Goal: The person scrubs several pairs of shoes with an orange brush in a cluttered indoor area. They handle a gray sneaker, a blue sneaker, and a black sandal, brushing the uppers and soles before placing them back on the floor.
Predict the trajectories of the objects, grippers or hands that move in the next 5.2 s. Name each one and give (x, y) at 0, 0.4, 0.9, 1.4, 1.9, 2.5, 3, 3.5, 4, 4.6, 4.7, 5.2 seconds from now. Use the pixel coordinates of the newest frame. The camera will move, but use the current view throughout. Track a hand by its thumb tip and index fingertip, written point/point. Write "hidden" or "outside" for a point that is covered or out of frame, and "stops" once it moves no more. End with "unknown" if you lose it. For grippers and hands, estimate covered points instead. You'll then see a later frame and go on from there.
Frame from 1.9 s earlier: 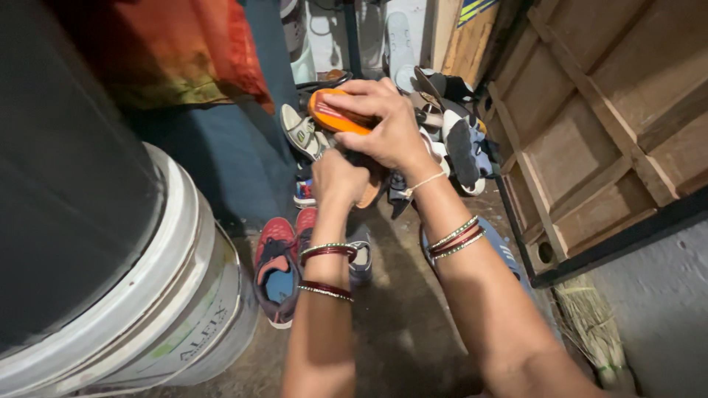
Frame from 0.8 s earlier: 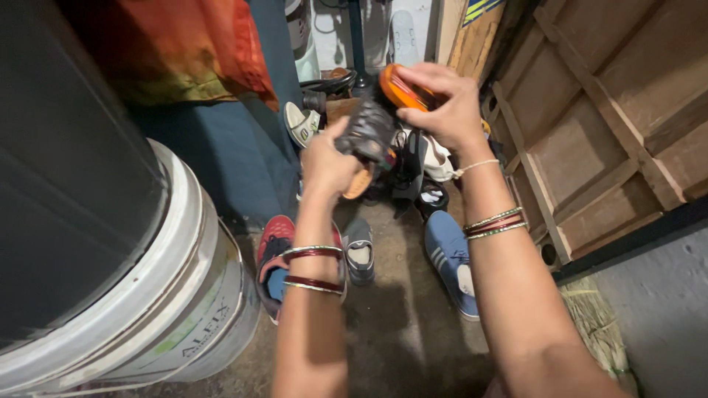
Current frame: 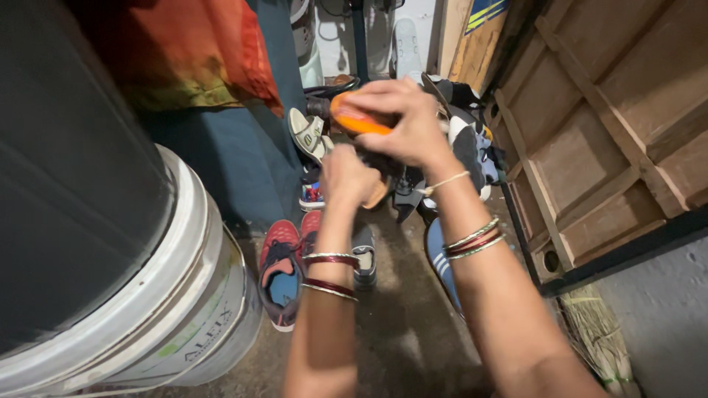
orange shoe brush: (361, 117) (391, 115) (397, 111) (408, 95) (412, 86) (317, 135) (362, 108) (403, 115) (408, 118) (372, 113) (349, 113) (376, 110)
small dark leather shoe with tan insole: (374, 171) (347, 133) (354, 142) (375, 150) (383, 154) (286, 129) (330, 134) (372, 154) (372, 148) (331, 154) (328, 155) (346, 134)
left hand: (369, 168)/(359, 157) (341, 155)/(330, 137) (349, 166)/(346, 152) (365, 170)/(359, 152) (374, 177)/(371, 155) (293, 147)/(296, 143) (332, 147)/(334, 142) (371, 169)/(371, 167) (354, 141)/(374, 140) (303, 127)/(336, 122) (296, 134)/(317, 132) (346, 125)/(315, 107)
right hand: (370, 140)/(359, 100) (392, 133)/(385, 92) (391, 135)/(384, 92) (401, 116)/(398, 77) (408, 95)/(413, 60) (313, 147)/(331, 115) (354, 119)/(370, 97) (392, 103)/(407, 90) (406, 96)/(411, 85) (372, 101)/(381, 77) (346, 120)/(358, 87) (367, 112)/(378, 86)

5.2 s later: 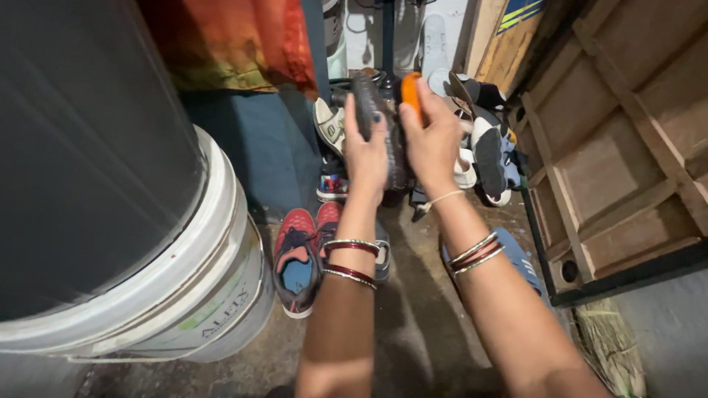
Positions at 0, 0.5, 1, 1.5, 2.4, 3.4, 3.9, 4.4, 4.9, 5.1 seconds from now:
orange shoe brush: (410, 105) (406, 104) (363, 117) (419, 96) (433, 88) (428, 206) (404, 211) (389, 226) stops
small dark leather shoe with tan insole: (378, 127) (389, 124) (348, 137) (404, 154) (401, 149) (408, 265) stops
left hand: (377, 118)/(345, 96) (386, 120)/(370, 96) (346, 122)/(332, 101) (397, 148)/(393, 118) (369, 133)/(412, 144) (411, 252)/(407, 254) (382, 150)/(371, 134) (352, 84)/(335, 79) (355, 94)/(335, 95) (347, 99)/(341, 103)
right hand: (401, 107)/(416, 80) (400, 112)/(417, 87) (360, 128)/(372, 101) (416, 96)/(430, 72) (425, 98)/(441, 70) (420, 194)/(421, 193) (399, 215)/(398, 212) (386, 238)/(390, 213) stops

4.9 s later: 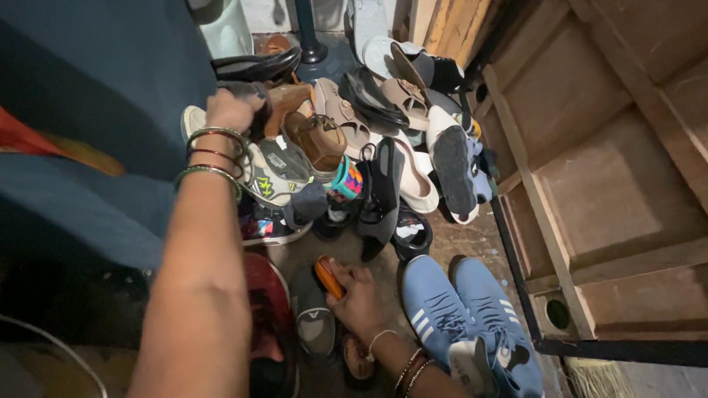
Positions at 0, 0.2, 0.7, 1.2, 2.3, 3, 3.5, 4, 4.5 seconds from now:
orange shoe brush: (329, 277) (328, 277) (349, 253) hidden (387, 233) (194, 326) (222, 279) (417, 170) (451, 147)
small dark leather shoe with tan insole: (246, 96) (257, 105) (320, 194) (390, 234) (340, 221) (226, 218) (220, 214) (331, 214) (358, 237)
left hand: (262, 96)/(234, 98) (253, 103)/(246, 108) (292, 207)/(294, 197) (366, 306)/(354, 294) (334, 234)/(332, 232) (140, 255)/(200, 224) (105, 277)/(213, 223) (242, 241)/(320, 195) (319, 255)/(348, 224)
right hand: (330, 299)/(332, 260) (331, 295)/(331, 257) (340, 275)/(347, 251) (411, 199)/(385, 192) (397, 204)/(376, 191) (215, 364)/(193, 292) (215, 308)/(220, 244) (394, 183)/(446, 134) (422, 165)/(448, 137)

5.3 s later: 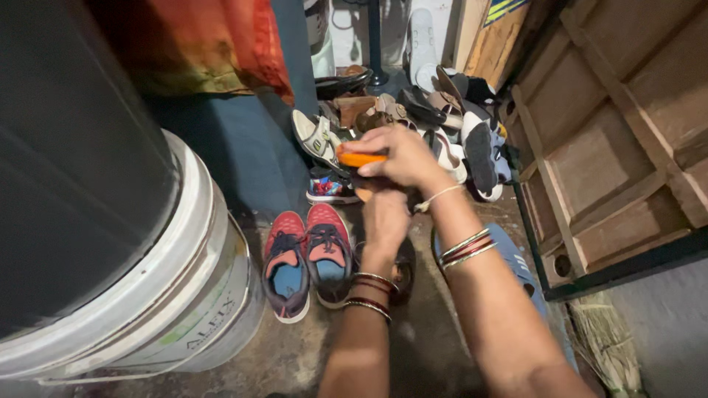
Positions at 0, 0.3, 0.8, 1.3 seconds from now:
orange shoe brush: (363, 158) (398, 144) (399, 134) (401, 126)
small dark leather shoe with tan insole: (378, 181) (360, 164) (354, 155) (360, 161)
left hand: (401, 198)/(403, 201) (384, 178)/(387, 168) (379, 170)/(385, 156) (363, 164)/(350, 154)
right hand: (367, 178)/(352, 148) (395, 162)/(386, 128) (399, 156)/(391, 121) (396, 142)/(397, 109)

